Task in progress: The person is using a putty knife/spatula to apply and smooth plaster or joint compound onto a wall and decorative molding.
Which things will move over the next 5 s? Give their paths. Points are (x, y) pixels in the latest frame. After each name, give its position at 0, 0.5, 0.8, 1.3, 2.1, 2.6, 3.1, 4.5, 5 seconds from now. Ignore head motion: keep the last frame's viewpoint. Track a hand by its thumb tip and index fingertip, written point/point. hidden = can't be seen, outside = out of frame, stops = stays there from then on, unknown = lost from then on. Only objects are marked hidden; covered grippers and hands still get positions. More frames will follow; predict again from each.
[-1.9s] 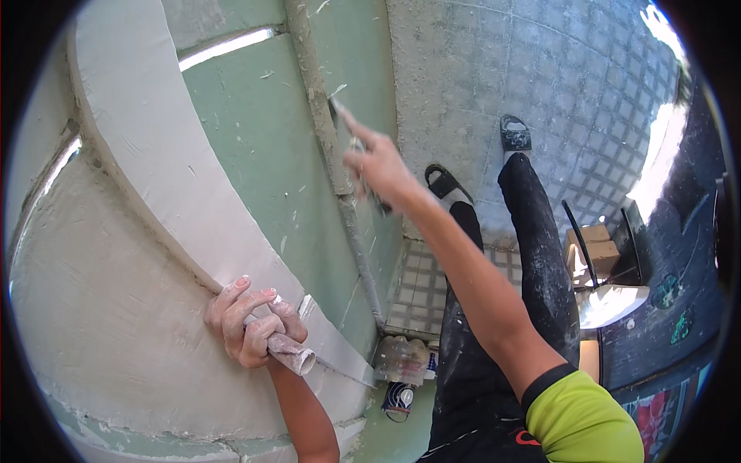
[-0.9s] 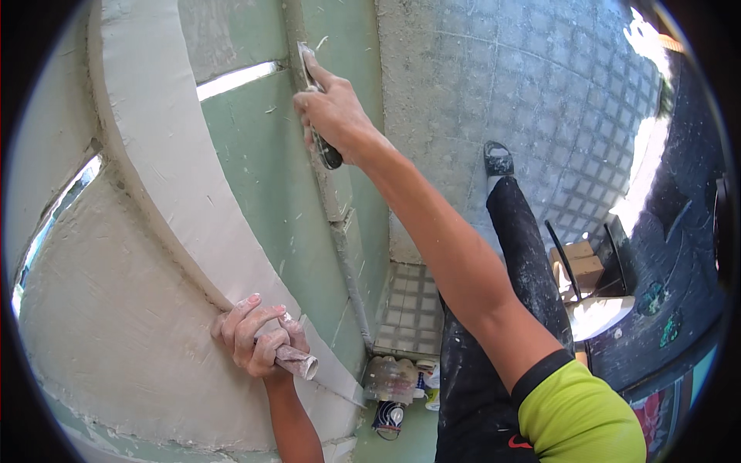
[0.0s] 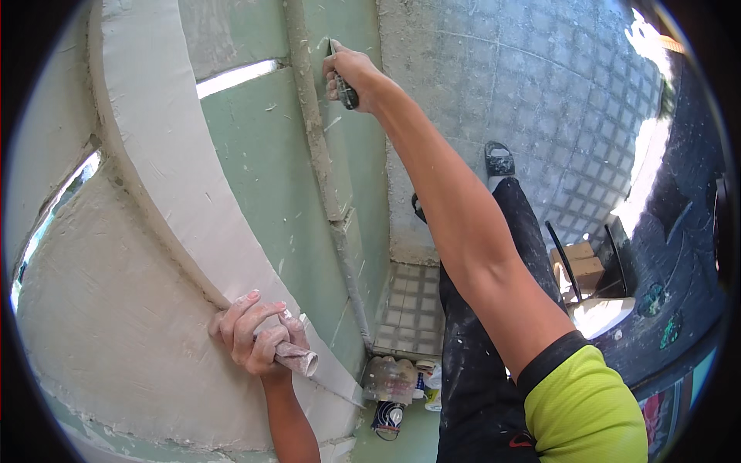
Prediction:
putty knife with black handle: (339, 76) (321, 68) (393, 12) (565, 277) (639, 249) (599, 115) (490, 27) (476, 27) (467, 9)
rolled sandpaper: (293, 357) (295, 358) (301, 343) (303, 306) (321, 296) (286, 269) outside hidden outside
left hand: (276, 314)/(277, 340) (278, 316)/(278, 340) (283, 304)/(286, 329) (293, 288)/(287, 297) (315, 281)/(311, 293) (313, 200)/(275, 222) unknown
right hand: (320, 76)/(326, 48) (327, 111)/(315, 59) (389, 30)/outside (568, 273)/(572, 257) (631, 260)/(637, 235) (595, 139)/(591, 106) (495, 40)/(487, 26) (471, 32)/(465, 21) (461, 6)/(453, 4)

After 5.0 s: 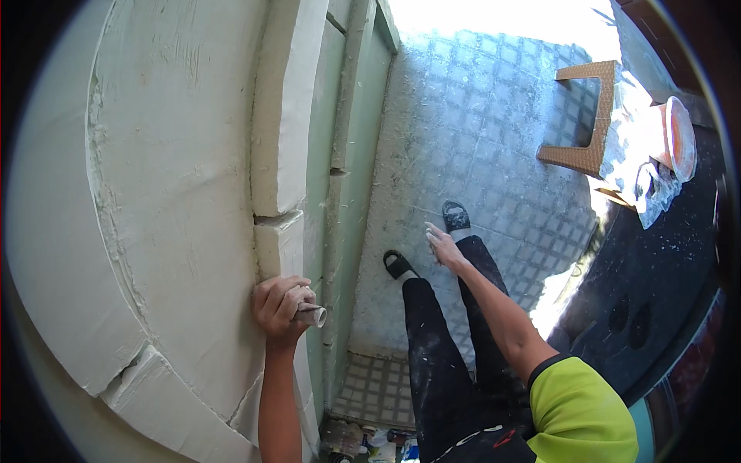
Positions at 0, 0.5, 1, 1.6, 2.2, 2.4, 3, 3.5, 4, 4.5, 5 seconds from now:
putty knife with black handle: (431, 235) (367, 168) (369, 177) (373, 112) (370, 119) (378, 92) (411, 183) (490, 210) (378, 64) (376, 27) (377, 13)
rolled sandpaper: (309, 314) (311, 314) (311, 315) (312, 317) (311, 318) (313, 315) (313, 306) (323, 303) stops
left hand: (307, 292)/(304, 297) (305, 290)/(304, 298) (304, 291)/(302, 300) (309, 292)/(306, 299) (305, 293)/(302, 303) (308, 292)/(305, 303) (311, 289)/(305, 295) (326, 291)/(313, 291) stops
right hand: (426, 237)/(425, 225) (365, 178)/(363, 165) (361, 179)/(363, 164) (368, 125)/(371, 110) (363, 117)/(368, 105) (370, 104)/(374, 95) (417, 195)/(411, 183) (484, 222)/(490, 203) (388, 72)/(376, 61) (393, 34)/(395, 37) (390, 21)/(392, 23)

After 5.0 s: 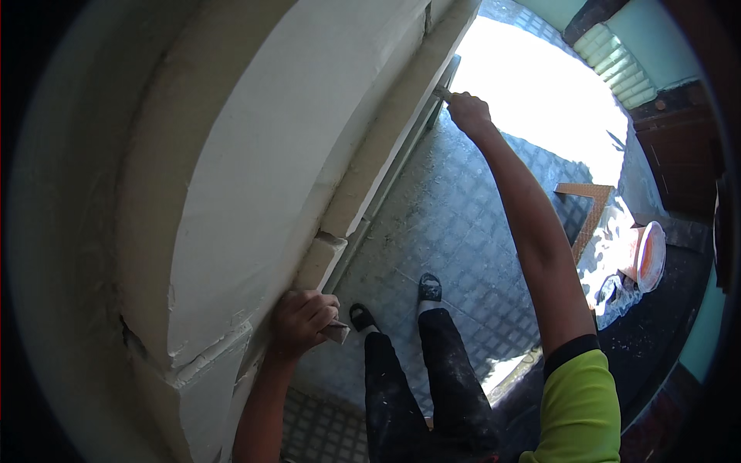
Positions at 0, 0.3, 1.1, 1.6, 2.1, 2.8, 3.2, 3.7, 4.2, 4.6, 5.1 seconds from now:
putty knife with black handle: (447, 96) (442, 106) (429, 136) (416, 170) (413, 181) (388, 213) (381, 212) (345, 279) (353, 268) (343, 277) (354, 266)
rolled sandpaper: (335, 331) (333, 332) (331, 328) (329, 328) (333, 321) (328, 316) (318, 317) (322, 315) stops
left hand: (339, 318)/(327, 317) (346, 321)/(328, 318) (336, 317)/(326, 318) (335, 316)/(328, 317) (331, 307)/(329, 310) (327, 302)/(329, 306) stops
right hand: (454, 108)/(453, 109) (456, 115)/(458, 116) (435, 148)/(431, 148) (420, 186)/(417, 184) (417, 195)/(414, 197) (387, 220)/(385, 211) (384, 219)/(383, 209) (347, 282)/(349, 273) (348, 277)/(351, 268) (346, 281)/(349, 270) (351, 275)/(352, 268)

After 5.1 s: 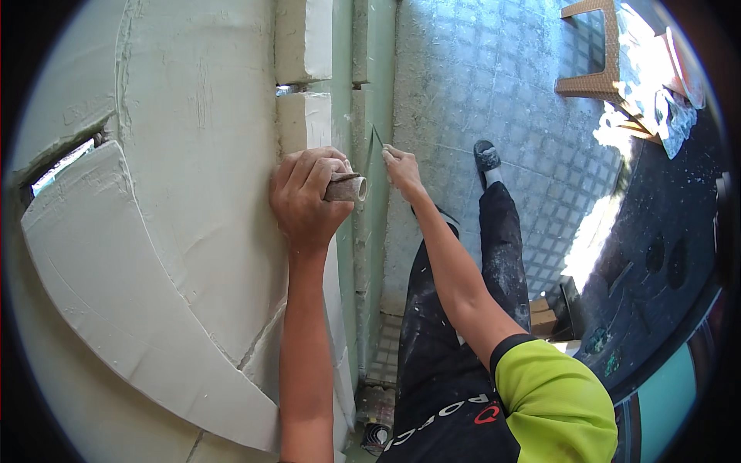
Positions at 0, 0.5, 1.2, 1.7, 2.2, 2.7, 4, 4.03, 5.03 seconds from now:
putty knife with black handle: (383, 147) (381, 155) (378, 160) (463, 167) (610, 216) hidden (358, 272) (351, 300) (310, 451)
rolled sandpaper: (345, 188) (346, 191) (349, 190) (367, 179) (473, 224) (475, 304) (523, 327) (526, 329) (545, 292)
left hand: (340, 173)/(337, 173) (346, 179)/(342, 172) (341, 176)/(338, 174) (349, 178)/(344, 172) (464, 225)/(462, 218) (479, 302)/(473, 297) (517, 327)/(515, 325) (520, 329)/(518, 326) (552, 307)/(542, 295)
right hand: (383, 157)/(383, 151) (386, 163)/(386, 152) (379, 161)/(379, 152) (458, 179)/(455, 169) (603, 224)/(603, 221) (627, 217)/(629, 213) (383, 270)/(363, 262) (370, 301)/(351, 296) (313, 450)/(303, 449)

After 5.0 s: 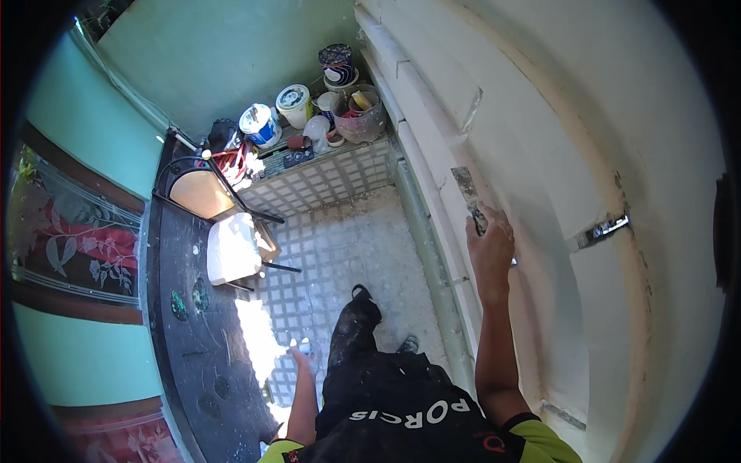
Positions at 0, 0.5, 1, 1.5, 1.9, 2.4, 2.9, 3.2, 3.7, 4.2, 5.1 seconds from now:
putty knife with black handle: (474, 205) (426, 166) (408, 100) (405, 84) (398, 87) (386, 80) (397, 114) (397, 111) (390, 82) (409, 102) (414, 113)
rolled sandpaper: (304, 347) (297, 335) (290, 298) (283, 269) (319, 127) (376, 75) (396, 99) (384, 97) (359, 29) outside outside
left hand: (290, 342)/(302, 341) (294, 319)/(296, 327) (294, 299)/(286, 304) (287, 262)/(288, 266) (327, 130)/(335, 119) (374, 78)/(392, 60) (388, 101)/(407, 84) (379, 99)/(400, 84) (364, 33)/(365, 5) outside outside
right hand: (473, 221)/(482, 205) (430, 178)/(438, 166) (408, 109)/(416, 101) (404, 91)/(414, 93) (385, 92)/(400, 93) (376, 82)/(396, 80) (385, 118)/(402, 116) (387, 115)/(404, 105) (384, 96)/(394, 78) (398, 116)/(412, 99) (401, 125)/(418, 115)

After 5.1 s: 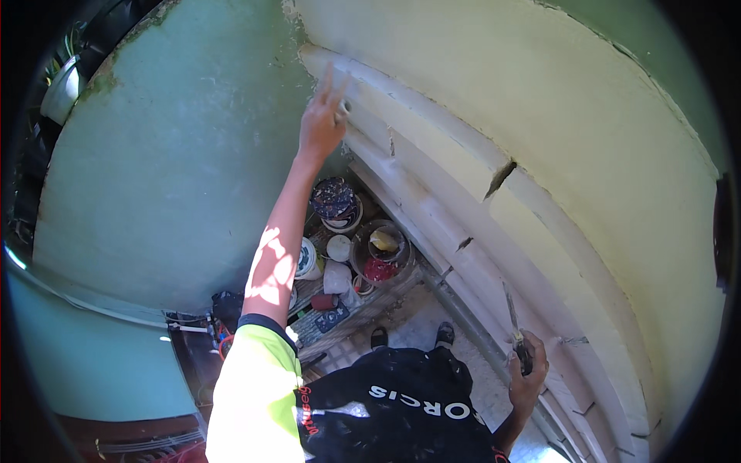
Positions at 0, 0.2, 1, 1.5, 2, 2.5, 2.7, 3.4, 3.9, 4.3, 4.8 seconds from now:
putty knife with black handle: (516, 333) (508, 328) (502, 319) (487, 282) (489, 262) (489, 269) (490, 269) (510, 337) (523, 362) (544, 376) (549, 387)
rolled sandpaper: (343, 109) (341, 124) (429, 239) (382, 309) (361, 318) (355, 322) (357, 320) (464, 288) (474, 304) (478, 319) (459, 289)
left hand: (337, 110)/(348, 75) (337, 138)/(345, 110) (422, 238)/(437, 218) (384, 311)/(390, 302) (364, 319)/(369, 311) (357, 323)/(362, 314) (360, 322)/(365, 314) (457, 285)/(480, 258) (468, 302)/(487, 272) (469, 312)/(503, 299) (450, 280)/(484, 263)
right hand: (510, 357)/(521, 335) (505, 352)/(515, 330) (503, 340)/(510, 322) (484, 300)/(492, 282) (481, 271)/(497, 262) (481, 274)/(497, 268) (481, 275)/(496, 268) (518, 347)/(528, 342) (515, 373)/(531, 370) (530, 390)/(545, 384) (533, 397)/(549, 396)

